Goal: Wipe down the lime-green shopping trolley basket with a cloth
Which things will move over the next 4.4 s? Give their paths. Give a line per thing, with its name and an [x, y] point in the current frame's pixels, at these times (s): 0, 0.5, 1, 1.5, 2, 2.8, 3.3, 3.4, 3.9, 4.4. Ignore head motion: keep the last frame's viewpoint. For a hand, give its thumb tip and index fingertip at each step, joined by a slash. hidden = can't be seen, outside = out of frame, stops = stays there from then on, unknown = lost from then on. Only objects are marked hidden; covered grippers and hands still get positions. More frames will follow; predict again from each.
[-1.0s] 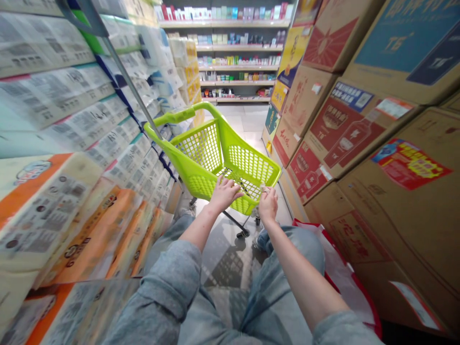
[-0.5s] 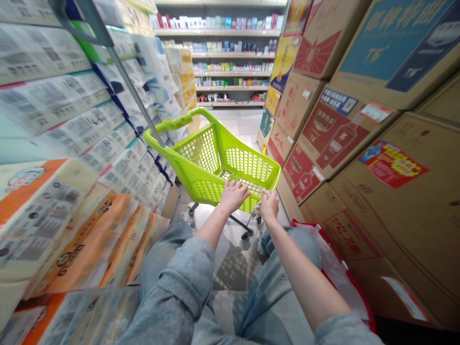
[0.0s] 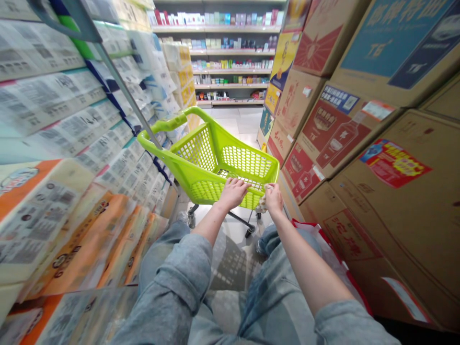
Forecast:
lime-green shopping trolley: [216, 167] [216, 168] [213, 169] [204, 175] [199, 179] stops
small patterned beige cloth: [262, 204] [264, 203] [270, 200] [270, 195] [268, 198] [259, 208] [261, 210] [264, 205] [249, 210] [262, 204]
left hand: [248, 191]/[251, 186] [249, 190]/[253, 184] [249, 191]/[255, 184] [232, 192]/[238, 190] [231, 195]/[237, 192] [232, 195]/[236, 192] [231, 195]/[236, 192] [231, 195]/[236, 193] [232, 195]/[236, 192] [237, 195]/[236, 192]
right hand: [270, 189]/[270, 184] [271, 187]/[274, 181] [272, 184]/[272, 181] [274, 184]/[272, 181] [279, 192]/[285, 187] [265, 202]/[264, 197] [268, 200]/[266, 195] [271, 198]/[270, 193] [254, 200]/[251, 193] [269, 200]/[268, 193]

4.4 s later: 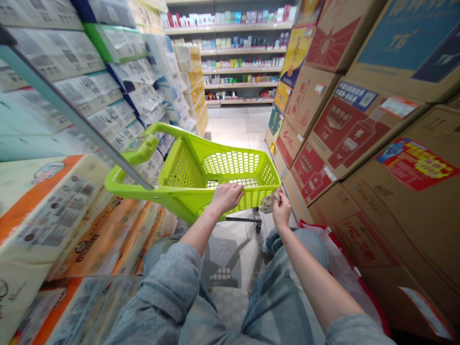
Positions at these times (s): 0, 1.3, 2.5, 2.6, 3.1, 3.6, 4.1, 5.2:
small patterned beige cloth: [268, 203] [262, 204] [267, 193] [265, 193] [238, 195] [256, 193] [247, 195] [248, 193]
left hand: [243, 193]/[242, 190] [239, 193]/[243, 189] [214, 192]/[213, 193] [210, 191]/[210, 194] [211, 191]/[211, 193] [213, 191]/[213, 193] [212, 193]/[214, 192] [205, 189]/[206, 191]
right hand: [275, 199]/[274, 192] [271, 198]/[271, 196] [269, 189]/[267, 187] [268, 189]/[266, 187] [241, 191]/[239, 186] [257, 187]/[258, 184] [248, 189]/[248, 186] [254, 187]/[251, 178]

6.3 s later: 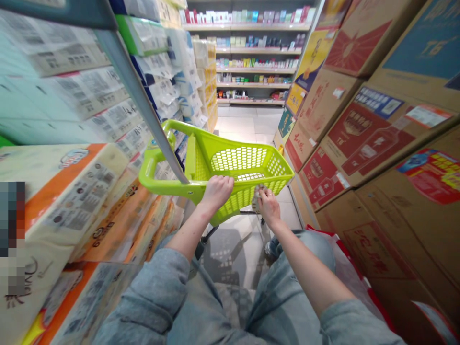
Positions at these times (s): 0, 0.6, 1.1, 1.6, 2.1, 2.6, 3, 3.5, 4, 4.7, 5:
small patterned beige cloth: [257, 199] [255, 205] [262, 208] [258, 209] [253, 210] [251, 216] [252, 204] [251, 209] [247, 210] [257, 212] [253, 210]
right hand: [260, 198]/[257, 191] [259, 199]/[256, 198] [269, 195]/[266, 191] [263, 197]/[259, 191] [256, 199]/[253, 193] [254, 205]/[251, 199] [254, 199]/[252, 194] [255, 205]/[252, 197] [252, 202]/[250, 197] [260, 203]/[257, 197] [259, 204]/[257, 196]

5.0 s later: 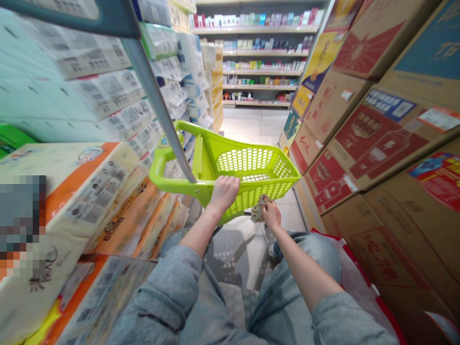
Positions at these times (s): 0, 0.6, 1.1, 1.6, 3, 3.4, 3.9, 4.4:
small patterned beige cloth: [258, 210] [257, 210] [258, 190] [261, 192] [247, 195] [250, 194] [255, 192] [249, 194]
left hand: [235, 185]/[236, 187] [234, 186]/[236, 187] [236, 185]/[236, 187] [236, 185]/[236, 187] [235, 188]/[236, 189] [235, 188]/[236, 188] [231, 185]/[223, 186] [231, 185]/[224, 187]
right hand: [265, 204]/[263, 197] [264, 200]/[260, 197] [262, 179]/[259, 179] [263, 177]/[264, 180] [248, 178]/[248, 184] [250, 178]/[250, 184] [254, 177]/[253, 183] [249, 177]/[248, 182]

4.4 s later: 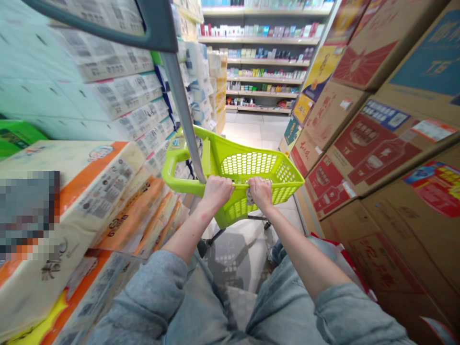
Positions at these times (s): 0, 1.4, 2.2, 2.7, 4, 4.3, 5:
small patterned beige cloth: [250, 196] [253, 194] [237, 191] [246, 190] [259, 188] [259, 188] [262, 192]
left hand: [233, 186]/[227, 188] [231, 186]/[229, 188] [226, 185]/[231, 180] [231, 184]/[235, 179] [217, 181]/[215, 175] [217, 179]/[212, 170] [225, 179]/[217, 163]
right hand: [250, 179]/[249, 184] [255, 183]/[252, 185] [240, 188]/[238, 174] [247, 184]/[245, 180] [259, 182]/[257, 183] [259, 182]/[257, 181] [268, 185]/[264, 180]

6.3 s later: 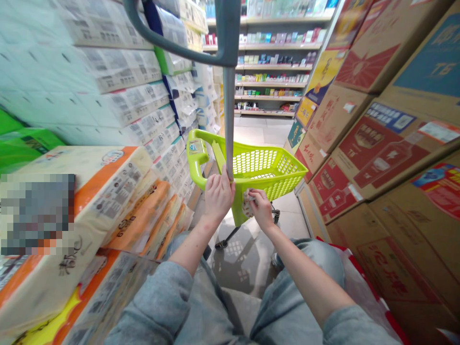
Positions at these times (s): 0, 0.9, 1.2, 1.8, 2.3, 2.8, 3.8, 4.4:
small patterned beige cloth: [248, 203] [244, 213] [242, 211] [254, 200] [268, 196] [269, 195] [244, 202] [247, 215]
right hand: [254, 199]/[248, 195] [249, 207]/[245, 202] [248, 199]/[246, 196] [261, 186]/[260, 185] [274, 188]/[274, 183] [273, 189]/[269, 188] [250, 198]/[243, 195] [247, 211]/[244, 208]

